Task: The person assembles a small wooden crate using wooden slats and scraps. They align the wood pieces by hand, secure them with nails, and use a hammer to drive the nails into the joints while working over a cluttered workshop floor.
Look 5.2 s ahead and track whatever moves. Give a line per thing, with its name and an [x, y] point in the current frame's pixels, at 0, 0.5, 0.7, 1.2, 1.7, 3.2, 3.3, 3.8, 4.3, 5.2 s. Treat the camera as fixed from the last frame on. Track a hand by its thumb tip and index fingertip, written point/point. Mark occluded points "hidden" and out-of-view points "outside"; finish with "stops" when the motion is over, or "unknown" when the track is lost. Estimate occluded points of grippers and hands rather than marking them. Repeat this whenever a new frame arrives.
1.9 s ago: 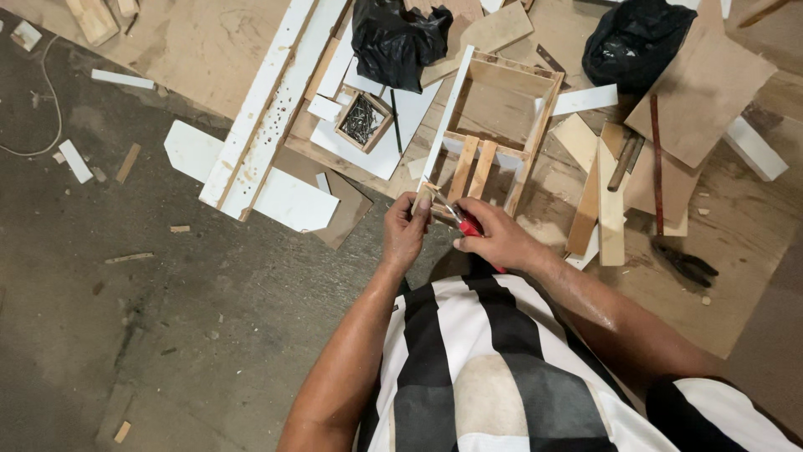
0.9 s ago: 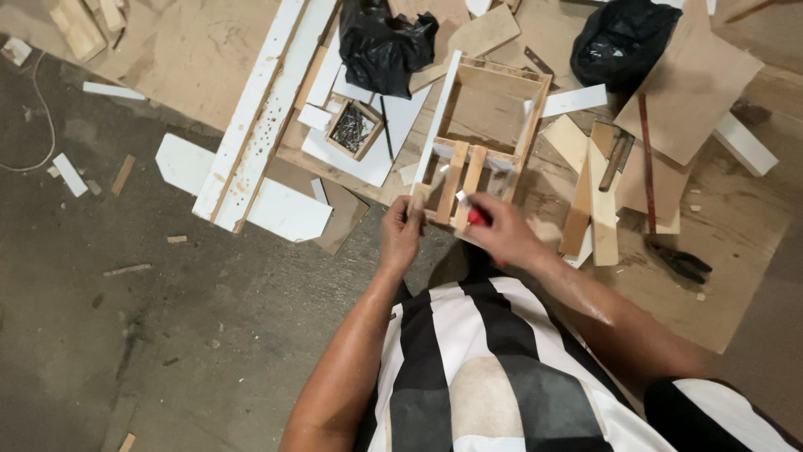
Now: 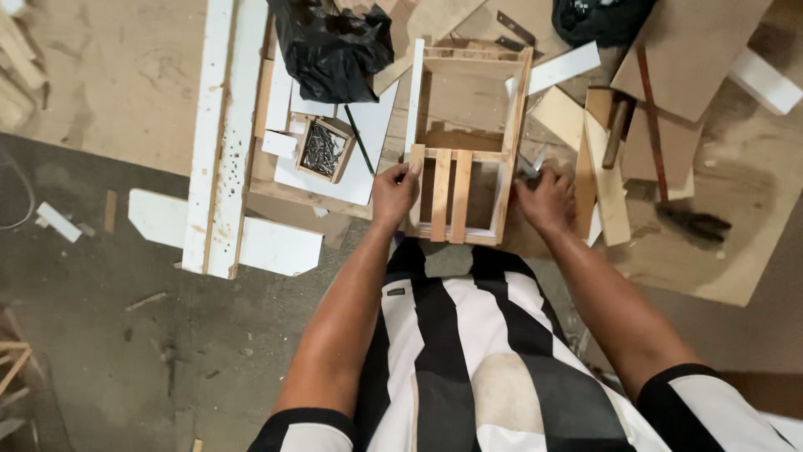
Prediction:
short wooden slat: [415, 176] [421, 192] stops
wide brown wooden slat: [588, 157] [588, 157] [588, 157] [588, 157] [588, 157] [588, 157] [588, 157] [588, 157] [588, 157] [512, 206]
pale plank with pointed end: [607, 180] [607, 180] [607, 180] [607, 180] [607, 180] [607, 180] [607, 180] [606, 185] [640, 139] [656, 162]
left hand: [418, 166]/[414, 170] [427, 173]/[423, 174] [426, 171]/[424, 173] [426, 170]/[426, 172] [425, 169]/[422, 173] [419, 166]/[423, 176] [416, 167]/[420, 175] [397, 146]/[389, 149] [600, 167]/[576, 156] [528, 215]/[520, 228]
right hand: [516, 182]/[550, 162] [508, 187]/[527, 177] [499, 192]/[512, 183] [484, 200]/[494, 192] [478, 199]/[489, 193] [465, 203]/[471, 204] [464, 204]/[471, 203] [572, 191]/[600, 188] [654, 182]/[653, 180] [525, 187]/[522, 188]

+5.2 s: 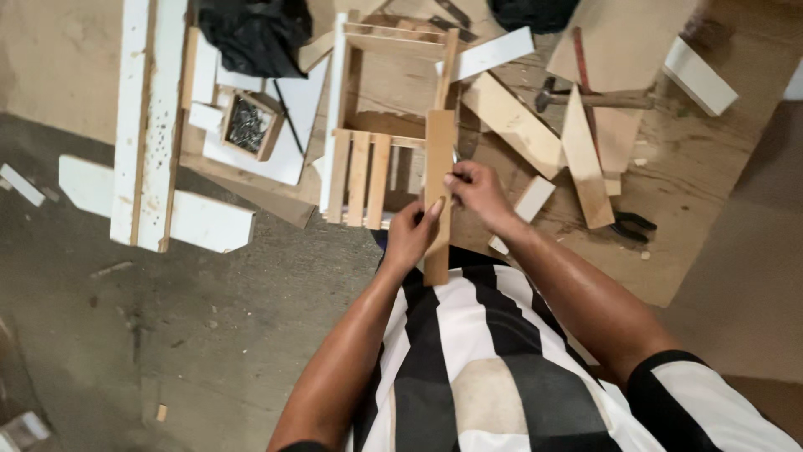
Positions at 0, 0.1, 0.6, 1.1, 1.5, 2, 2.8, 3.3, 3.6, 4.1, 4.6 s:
wide brown wooden slat: [438, 196] [421, 204] [404, 209] [404, 210] [402, 210] [402, 210] [400, 209] [399, 211] [399, 213] [397, 215] [396, 219]
left hand: [440, 205]/[437, 218] [419, 225]/[418, 230] [390, 246]/[392, 254] [388, 242]/[393, 249] [386, 241]/[394, 248] [389, 242]/[392, 253] [389, 240]/[397, 250] stops
right hand: [447, 177]/[446, 178] [428, 183]/[428, 183] [410, 198]/[412, 194] [410, 196]/[415, 194] [410, 195]/[413, 194] [410, 195]/[416, 196] [411, 194]/[415, 195] [408, 197]/[411, 198] [409, 198]/[412, 198] [409, 196]/[413, 197] [412, 195]/[421, 190]

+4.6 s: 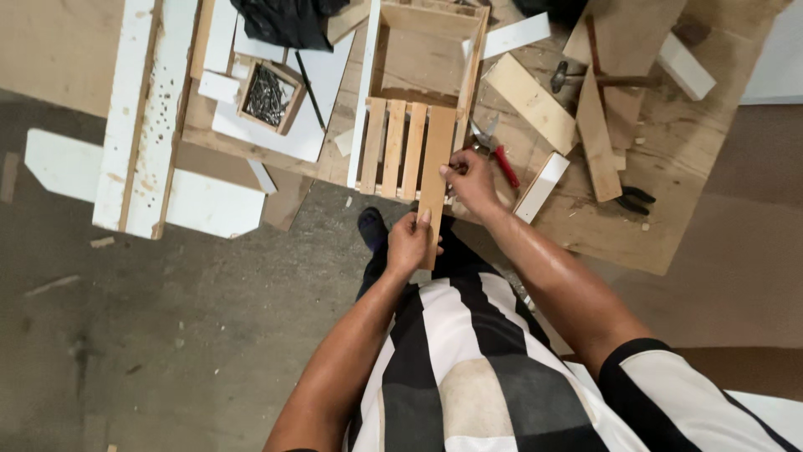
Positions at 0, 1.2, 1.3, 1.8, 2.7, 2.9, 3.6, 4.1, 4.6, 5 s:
wide brown wooden slat: [435, 186] [506, 176] [522, 170] [546, 143] [513, 133] [513, 133] [513, 133] [513, 133] hidden hidden
pale plank with pointed end: [596, 137] [638, 116] [661, 112] [678, 96] [533, 151] [507, 169] [476, 177] [476, 177] hidden hidden
left hand: [428, 211]/[431, 227] [498, 209]/[494, 217] [512, 199]/[505, 208] [549, 177]/[514, 174] [548, 178]/[532, 171] [510, 186]/[492, 179] [417, 225]/[413, 213] [201, 243]/[211, 241] [57, 195]/[74, 197] outside
right hand: [442, 168]/[449, 164] [628, 137]/[634, 130] [655, 130]/[643, 133] [666, 104]/[662, 110] [546, 168]/[535, 159] [520, 160]/[522, 147] [455, 153]/[468, 137] [211, 206]/[213, 185] [25, 158]/[35, 134] outside

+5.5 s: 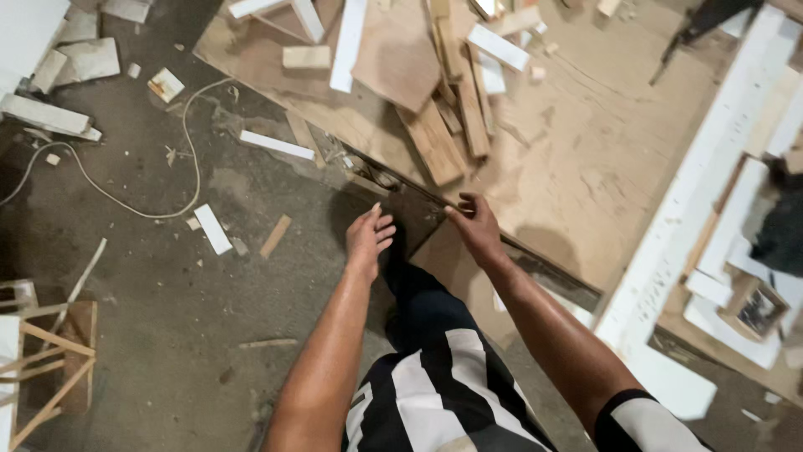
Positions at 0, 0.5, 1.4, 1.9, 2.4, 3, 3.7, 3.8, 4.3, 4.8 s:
long narrow wooden strip: hidden outside outside outside outside [585, 289] outside outside outside outside
thin plywood sheet: [399, 50] [406, 61] [424, 34] [407, 13] [407, 13] [407, 13] hidden hidden hidden hidden
left hand: [377, 207]/[378, 209] [371, 82]/[361, 98] [346, 9]/[357, 14] outside outside [588, 208]/[597, 198] outside outside outside outside
right hand: [448, 209]/[462, 196] [420, 103]/[442, 103] [446, 68]/[458, 84] [430, 55]/[448, 62] outside [600, 333]/[605, 347] outside outside outside outside

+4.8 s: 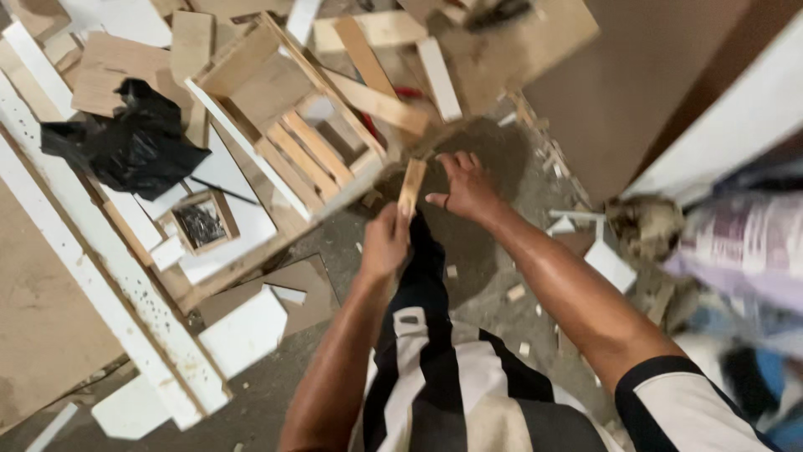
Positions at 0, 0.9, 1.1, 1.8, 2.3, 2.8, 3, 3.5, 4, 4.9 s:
red-handled snips: [391, 107] [391, 107] [391, 107] [371, 94] [427, 73] [473, 72] [471, 79] [464, 88] [459, 107] [462, 115]
pale plank with pointed end: [378, 104] [380, 16] [391, 6] stops
long narrow wooden strip: [403, 220] [410, 100] [428, 99] [457, 151] [461, 181] [451, 161] [455, 165] [451, 168] [444, 162] [443, 154]
left hand: [404, 208]/[408, 220] [407, 104]/[415, 124] [409, 96]/[414, 108] [411, 156]/[421, 149] [416, 162]/[428, 156] [439, 149]/[439, 151] [441, 150]/[444, 155] [439, 155]/[435, 161] [428, 153]/[435, 163] [426, 147]/[430, 157]
right hand: [433, 203]/[446, 160] [415, 39]/outside [402, 69]/[393, 58] [387, 119]/[367, 71] [442, 84]/[419, 85] [499, 82]/[459, 61] [500, 91]/[460, 70] [489, 99]/[452, 80] [481, 122]/[451, 93] [481, 131]/[444, 104]

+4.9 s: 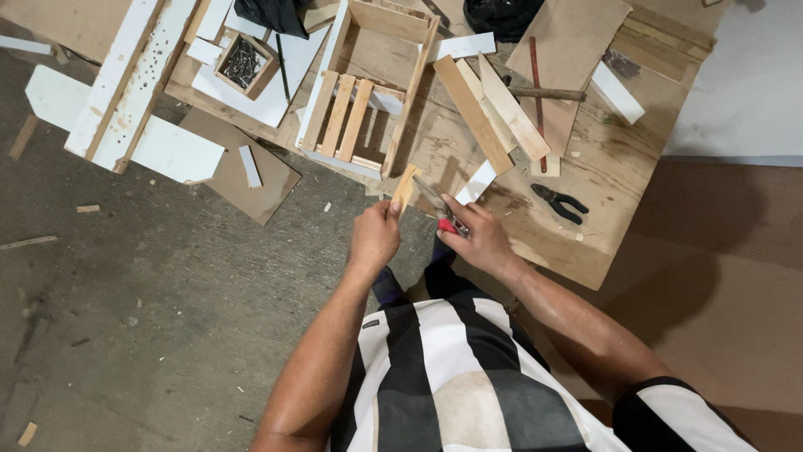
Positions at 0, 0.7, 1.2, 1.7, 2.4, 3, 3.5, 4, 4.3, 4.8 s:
red-handled snips: [444, 212] [438, 213] [436, 214] [436, 213] [436, 215] [488, 203] [517, 204] stops
long narrow wooden strip: [394, 213] [395, 214] [396, 214] [396, 214] [394, 218] [399, 230] [422, 253] [422, 259] stops
wooden-handled hammer: [542, 93] [542, 93] [542, 93] [542, 93] [542, 93] [542, 93] [542, 93] [541, 88] [573, 111] [473, 223]
left hand: [398, 199]/[397, 208] [400, 201]/[403, 215] [400, 199]/[405, 211] [399, 200]/[403, 212] [397, 203]/[404, 214] [402, 216]/[408, 235] [427, 236]/[430, 255] [426, 239]/[426, 254] [427, 237]/[426, 244] [429, 234]/[424, 245]
right hand: [441, 235]/[443, 193] [433, 236]/[444, 194] [429, 236]/[442, 194] [427, 236]/[442, 195] [427, 237]/[438, 204] [477, 225]/[498, 191] [531, 126]/[546, 97] [544, 99]/[549, 99] [565, 126]/[573, 123] [482, 234]/[466, 213]

